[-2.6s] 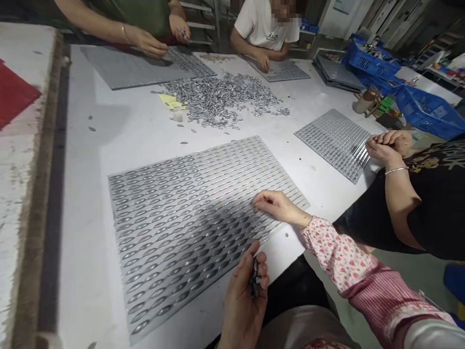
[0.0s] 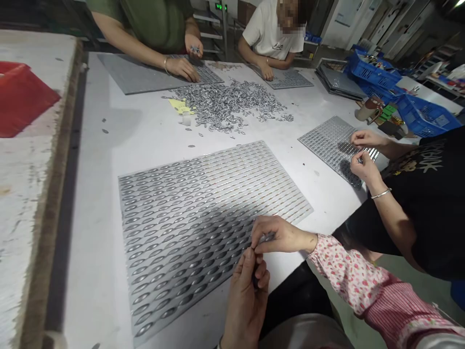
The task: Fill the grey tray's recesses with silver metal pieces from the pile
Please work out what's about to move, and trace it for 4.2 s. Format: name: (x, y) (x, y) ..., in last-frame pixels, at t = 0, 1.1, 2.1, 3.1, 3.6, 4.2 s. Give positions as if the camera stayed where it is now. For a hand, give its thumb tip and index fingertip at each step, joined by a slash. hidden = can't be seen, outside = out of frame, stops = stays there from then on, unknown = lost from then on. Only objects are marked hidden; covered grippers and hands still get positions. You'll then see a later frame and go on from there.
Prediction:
handful of silver metal pieces: (255, 274) (252, 271) (262, 279) (261, 285) (263, 286) (265, 288)
left hand: (253, 249)/(254, 249) (246, 252)/(249, 244) (263, 260)/(263, 259) (263, 268)/(260, 256) unknown
right hand: (254, 250)/(254, 246) (255, 260)/(254, 252) (256, 205)/(256, 206) (267, 204)/(265, 207) (268, 277)/(264, 266) (266, 267)/(266, 266)

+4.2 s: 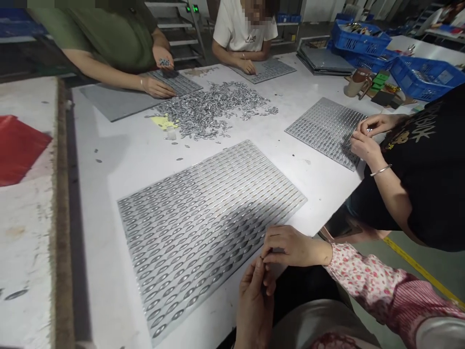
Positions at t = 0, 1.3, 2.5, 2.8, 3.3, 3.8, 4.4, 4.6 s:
handful of silver metal pieces: (264, 282) hidden (232, 251) (234, 254) (236, 253) (247, 248) (260, 269) (259, 270)
left hand: (264, 259)/(265, 260) (234, 232)/(237, 236) (232, 232)/(236, 230) (236, 236)/(237, 233) (237, 235)/(241, 230) (260, 236)/(260, 230) (260, 247)/(261, 238) (260, 248)/(260, 242)
right hand: (261, 263)/(263, 261) (236, 233)/(241, 231) (242, 213)/(243, 213) (249, 199)/(251, 200) (248, 199)/(252, 201) (258, 234)/(262, 232) (259, 206)/(262, 209) (259, 205)/(263, 207)

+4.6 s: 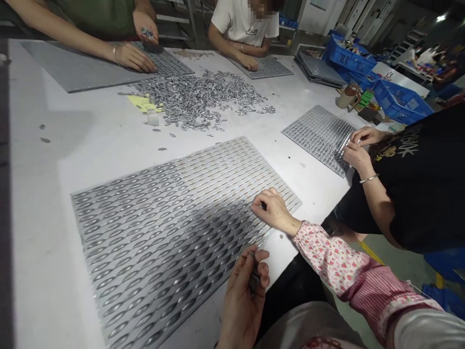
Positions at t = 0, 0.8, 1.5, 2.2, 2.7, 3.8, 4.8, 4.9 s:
handful of silver metal pieces: (254, 278) (258, 273) (258, 277) (261, 270) (259, 276) (258, 288) (265, 286) (264, 293)
left hand: (256, 254)/(254, 247) (255, 253)/(255, 251) (256, 262)/(259, 252) (261, 254)/(259, 253) (258, 258)/(258, 251) (259, 270)/(260, 252) (266, 260)/(264, 250) (265, 265)/(265, 253)
right hand: (252, 207)/(256, 210) (260, 240)/(257, 238) (248, 213)/(251, 214) (262, 253)/(254, 250) (258, 220)/(261, 224) (263, 220)/(263, 222) (266, 242)/(265, 241) (267, 227)/(266, 229)

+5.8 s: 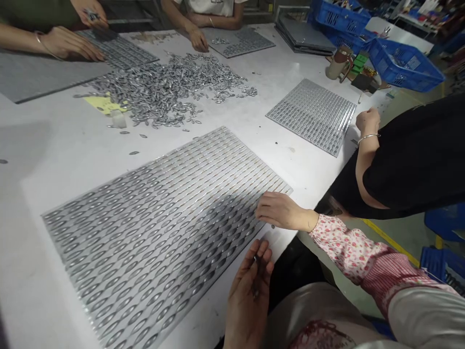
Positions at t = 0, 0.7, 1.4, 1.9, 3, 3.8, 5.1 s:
handful of silver metal pieces: (256, 275) (260, 273) (263, 272) (263, 272) (259, 270) (263, 275) (264, 270)
left hand: (259, 261)/(258, 247) (262, 257)/(262, 248) (265, 256)/(265, 249) (265, 256)/(265, 249) (258, 249)/(261, 249) (266, 257)/(265, 252) (260, 249)/(261, 247)
right hand: (256, 219)/(258, 219) (255, 220)/(255, 220) (252, 219)/(252, 219) (251, 224)/(250, 220) (259, 239)/(259, 237) (256, 222)/(259, 222) (266, 260)/(263, 250)

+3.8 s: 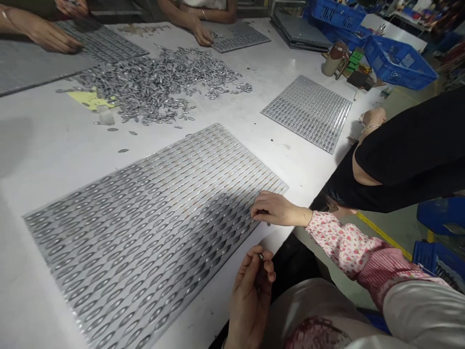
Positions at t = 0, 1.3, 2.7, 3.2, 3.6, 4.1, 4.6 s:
left hand: (261, 254)/(261, 250) (255, 247)/(256, 245) unknown
right hand: (251, 220)/(255, 220) (261, 258)/(259, 248) (257, 255)/(261, 251) (259, 204)/(260, 208) (255, 207)/(254, 205) stops

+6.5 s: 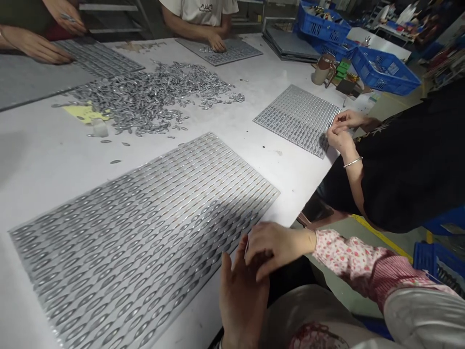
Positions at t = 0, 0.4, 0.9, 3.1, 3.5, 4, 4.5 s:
bunch of silver oval pieces: hidden hidden hidden (149, 111) (175, 116) hidden hidden
right hand: (250, 268)/(249, 258) (261, 207)/(259, 210) (258, 210)/(261, 211) (138, 105)/(140, 108) (176, 104)/(164, 105) (140, 267)/(162, 273) (170, 286)/(172, 277)

